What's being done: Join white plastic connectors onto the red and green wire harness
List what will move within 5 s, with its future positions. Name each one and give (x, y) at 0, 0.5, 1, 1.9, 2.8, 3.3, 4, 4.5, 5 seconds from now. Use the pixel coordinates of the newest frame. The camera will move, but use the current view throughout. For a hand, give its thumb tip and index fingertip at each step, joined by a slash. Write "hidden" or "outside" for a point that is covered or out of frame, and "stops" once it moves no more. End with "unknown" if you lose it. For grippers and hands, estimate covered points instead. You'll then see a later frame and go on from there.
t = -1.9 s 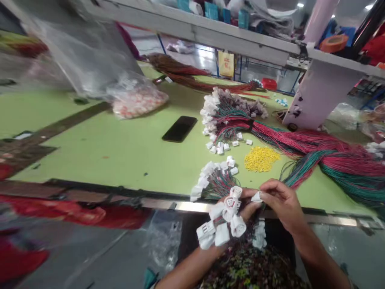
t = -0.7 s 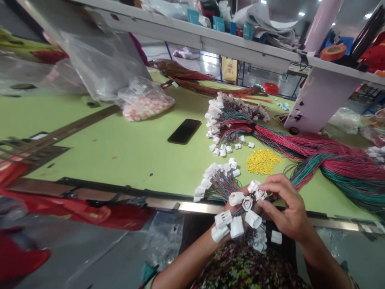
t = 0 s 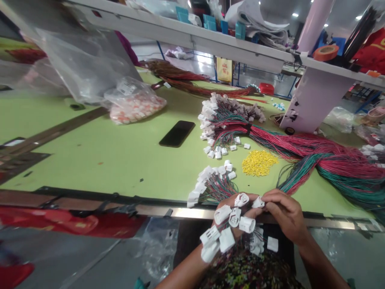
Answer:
left hand: (259, 207)/(261, 203) (252, 200)/(252, 195) (253, 200)/(252, 195) (255, 201)/(254, 194) (256, 205)/(257, 199) (256, 205)/(259, 200) stops
right hand: (267, 201)/(261, 201) (270, 176)/(268, 176) (270, 176)/(267, 176) (265, 199)/(260, 200) (262, 202)/(259, 203) (261, 203)/(261, 200) (260, 203)/(261, 199) (260, 201)/(257, 199) (263, 199)/(259, 199)

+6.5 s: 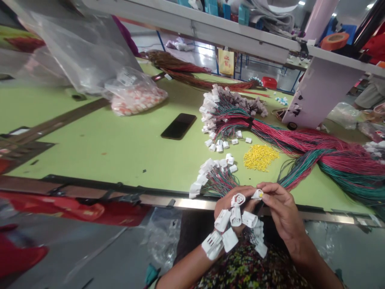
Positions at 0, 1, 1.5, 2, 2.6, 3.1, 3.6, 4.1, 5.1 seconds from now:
left hand: (256, 198)/(258, 194) (256, 200)/(260, 196) (248, 184)/(250, 182) (252, 196)/(257, 187) (255, 195)/(256, 189) (256, 197)/(256, 191) (255, 195)/(253, 189) (253, 194)/(251, 189) (251, 192)/(250, 188)
right hand: (262, 197)/(265, 192) (262, 197)/(263, 191) (266, 226)/(263, 219) (252, 208)/(252, 196) (252, 241)/(244, 239) (276, 174)/(269, 172) (269, 178)/(265, 179) (264, 178)/(261, 179) (259, 182)/(257, 185)

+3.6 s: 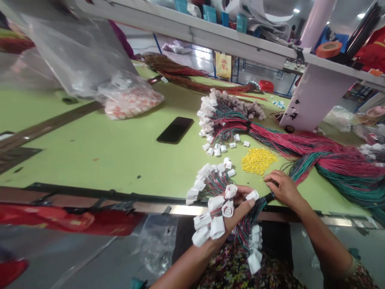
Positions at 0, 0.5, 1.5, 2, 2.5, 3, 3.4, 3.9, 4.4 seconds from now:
left hand: (254, 200)/(252, 194) (252, 199)/(250, 193) (250, 197)/(248, 192) (252, 201)/(250, 194) (251, 202)/(251, 194) (254, 204)/(259, 199) (256, 203)/(257, 196) (251, 193)/(256, 193) (260, 213)/(261, 208)
right hand: (268, 181)/(264, 182) (263, 182)/(259, 183) (257, 186)/(255, 189) (262, 197)/(255, 198) (261, 199)/(253, 198) (258, 200)/(259, 198) (258, 201)/(256, 194) (264, 246)/(263, 249) (260, 207)/(255, 201)

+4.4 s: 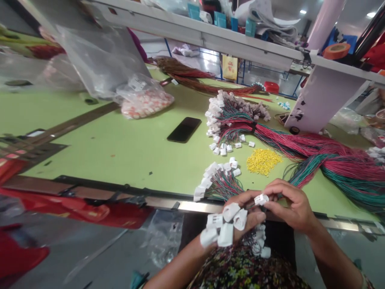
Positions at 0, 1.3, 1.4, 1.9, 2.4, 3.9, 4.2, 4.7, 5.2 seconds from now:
left hand: (265, 212)/(266, 207) (259, 197)/(259, 193) (259, 196)/(259, 193) (257, 192)/(256, 191) (236, 182)/(238, 184) (255, 199)/(254, 190) (257, 202)/(257, 192) (258, 203)/(259, 193) (259, 204)/(261, 194)
right hand: (264, 206)/(261, 200) (270, 183)/(266, 184) (269, 181)/(265, 182) (268, 182)/(266, 184) (253, 182)/(249, 183) (264, 194)/(260, 195) (262, 198)/(257, 197) (261, 199)/(262, 198) (263, 197)/(265, 195)

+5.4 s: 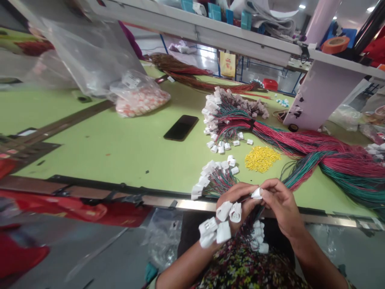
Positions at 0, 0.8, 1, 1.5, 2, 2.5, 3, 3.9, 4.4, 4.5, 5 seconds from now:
left hand: (259, 198)/(261, 191) (260, 185)/(263, 183) (261, 199)/(263, 186) (266, 209)/(269, 203) (261, 198)/(262, 193) (258, 196)/(258, 188) (259, 193)/(258, 187) (257, 191)/(256, 186) (257, 191)/(256, 186) (256, 192)/(256, 185) (255, 196)/(256, 189)
right hand: (261, 194)/(261, 191) (256, 216)/(258, 201) (256, 211)/(252, 203) (271, 208)/(269, 207) (268, 176)/(266, 176) (267, 177)/(264, 175) (266, 174)/(265, 173) (266, 175)/(263, 174) (265, 175)/(262, 176) (264, 174)/(262, 177) (264, 195)/(259, 196)

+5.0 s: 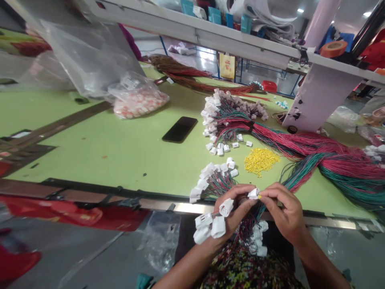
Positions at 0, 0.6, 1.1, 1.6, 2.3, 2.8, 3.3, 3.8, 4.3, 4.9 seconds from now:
red and green wire harness with white connectors: (241, 219) (242, 221) (243, 222) (244, 221) (250, 223) (246, 225) (244, 222) (242, 220) stops
left hand: (255, 199)/(255, 191) (256, 203)/(258, 195) (255, 202)/(259, 195) (261, 202)/(264, 196) (261, 200)/(263, 182) (264, 215)/(266, 210) (261, 204)/(260, 198) (259, 200)/(258, 195) (253, 187)/(254, 187) (255, 189)/(255, 189)
right hand: (264, 198)/(258, 198) (264, 200)/(258, 200) (260, 196)/(260, 195) (264, 197)/(265, 194) (257, 211)/(258, 201) (269, 217)/(258, 214) (265, 179)/(262, 178) (262, 178)/(261, 179) (261, 185)/(263, 179) (262, 190)/(261, 190)

